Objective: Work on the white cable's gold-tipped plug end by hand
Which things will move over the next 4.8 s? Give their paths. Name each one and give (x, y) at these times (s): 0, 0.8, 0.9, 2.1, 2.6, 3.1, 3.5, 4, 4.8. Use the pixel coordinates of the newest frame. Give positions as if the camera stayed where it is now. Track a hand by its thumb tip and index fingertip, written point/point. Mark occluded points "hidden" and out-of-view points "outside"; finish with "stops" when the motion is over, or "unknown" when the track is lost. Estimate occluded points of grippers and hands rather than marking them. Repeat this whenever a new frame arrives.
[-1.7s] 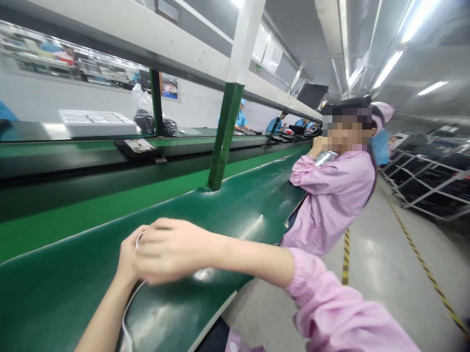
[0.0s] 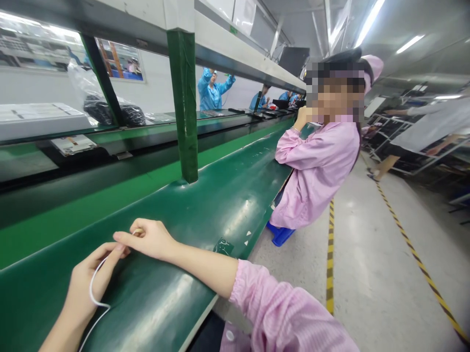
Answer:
white cable with gold-tipped plug: (93, 297) (93, 296) (93, 295) (92, 289) (93, 292) (97, 299) (86, 285) (97, 278) (80, 286)
right hand: (114, 239)/(131, 242) (123, 228)/(129, 239) (123, 227)/(129, 238) (119, 235)/(114, 240) (110, 244)/(115, 233) (116, 239)/(114, 236) (117, 244)/(123, 239) (114, 250)/(115, 243) (118, 235)/(125, 230)

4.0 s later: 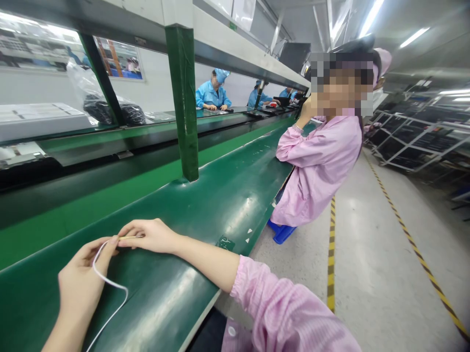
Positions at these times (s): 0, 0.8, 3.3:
white cable with gold-tipped plug: (100, 276) (84, 284) (107, 257)
left hand: (128, 236)/(116, 240) (107, 241)/(100, 240) unknown
right hand: (116, 248)/(117, 242) (119, 234)/(127, 229) (125, 224)/(132, 230)

